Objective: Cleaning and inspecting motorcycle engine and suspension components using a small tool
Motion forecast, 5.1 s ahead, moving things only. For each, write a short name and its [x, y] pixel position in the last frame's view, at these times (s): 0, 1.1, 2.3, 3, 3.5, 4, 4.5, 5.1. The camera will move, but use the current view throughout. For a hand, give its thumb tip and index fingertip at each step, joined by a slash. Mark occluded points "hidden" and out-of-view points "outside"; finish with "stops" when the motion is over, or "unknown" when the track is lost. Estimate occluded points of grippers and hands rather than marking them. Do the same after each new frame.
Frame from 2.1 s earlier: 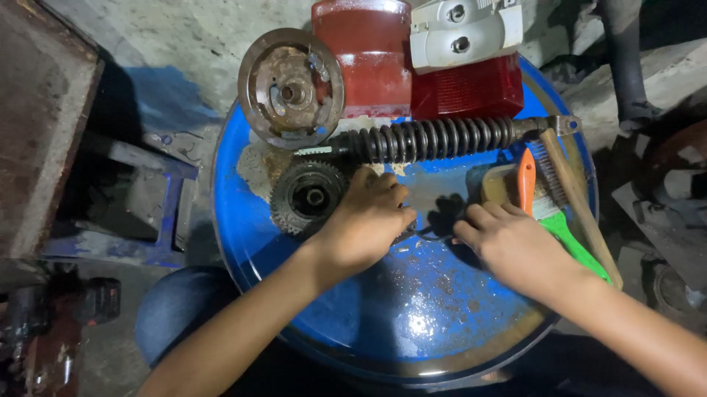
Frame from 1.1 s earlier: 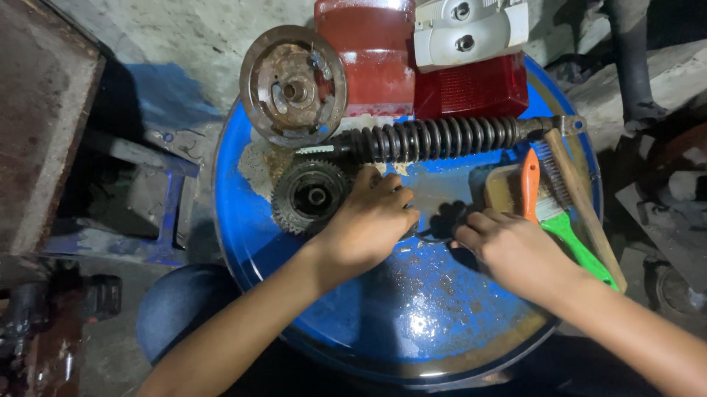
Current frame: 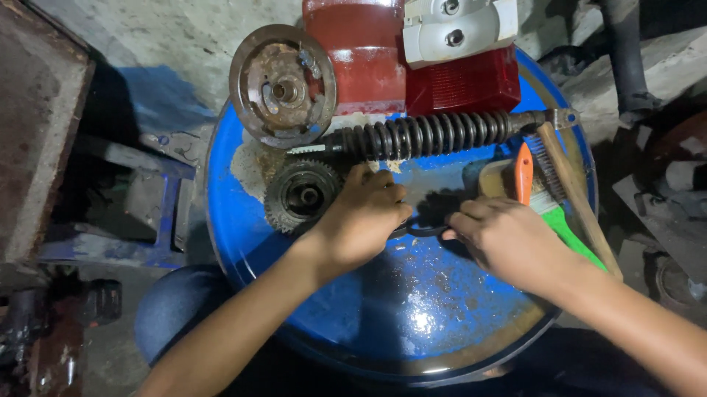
black curved metal tool: [429, 232] [429, 231] [427, 227] [430, 224] [439, 217] [426, 227] [436, 219] [435, 221]
right hand: [452, 234]/[455, 231] [455, 225]/[462, 225] [459, 224]/[458, 219] [460, 217]/[456, 214] [459, 217]/[464, 209] [447, 226]/[452, 220] [463, 216]/[462, 205] [458, 217]/[461, 209]

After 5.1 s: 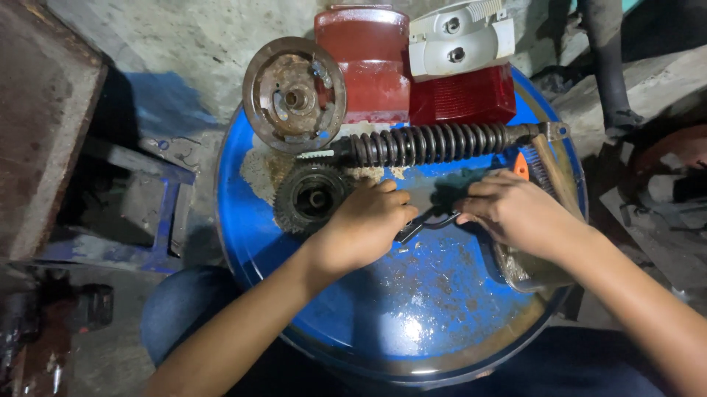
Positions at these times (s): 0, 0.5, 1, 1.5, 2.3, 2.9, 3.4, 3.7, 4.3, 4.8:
right hand: [460, 220]/[462, 213] [457, 225]/[462, 219] [456, 223]/[465, 219] [461, 225]/[467, 223] [454, 232]/[462, 224] [456, 231]/[462, 224] [475, 229]/[488, 228] [465, 243]/[482, 242] [459, 226]/[469, 225] [456, 231]/[465, 225]

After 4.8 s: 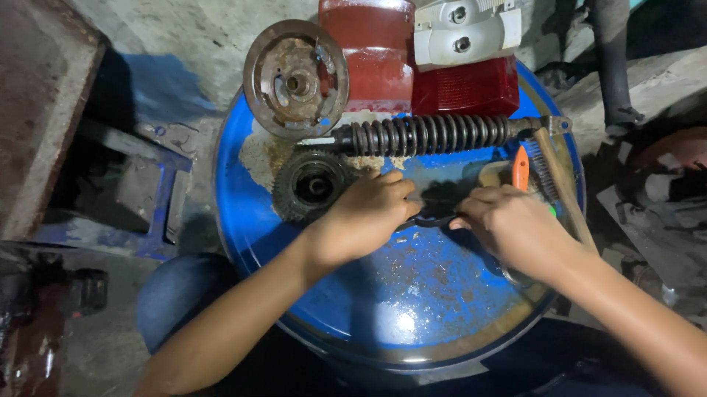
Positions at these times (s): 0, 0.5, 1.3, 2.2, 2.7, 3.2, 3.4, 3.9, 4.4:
left hand: [398, 209]/[406, 216] [394, 212]/[401, 221] [389, 214]/[389, 227] [396, 213]/[398, 223] stops
right hand: [455, 223]/[464, 217] [460, 224]/[473, 223] [468, 224]/[467, 214] [455, 229]/[465, 223] [462, 231]/[471, 223] [457, 232]/[464, 227] [448, 231]/[457, 228] [459, 233]/[468, 228] [456, 236]/[466, 233]

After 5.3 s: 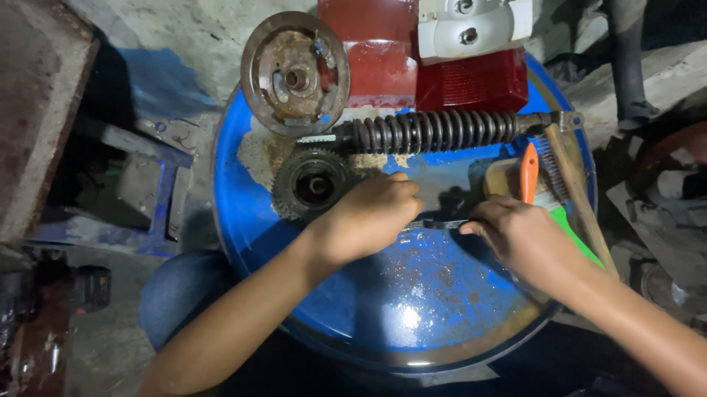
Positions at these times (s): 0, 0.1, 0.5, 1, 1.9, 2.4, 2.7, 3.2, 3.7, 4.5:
right hand: [464, 232]/[472, 226] [467, 232]/[476, 229] [472, 236]/[489, 232] [466, 221]/[478, 213] [465, 211]/[477, 200] [460, 215]/[471, 204] [460, 218]/[471, 206] stops

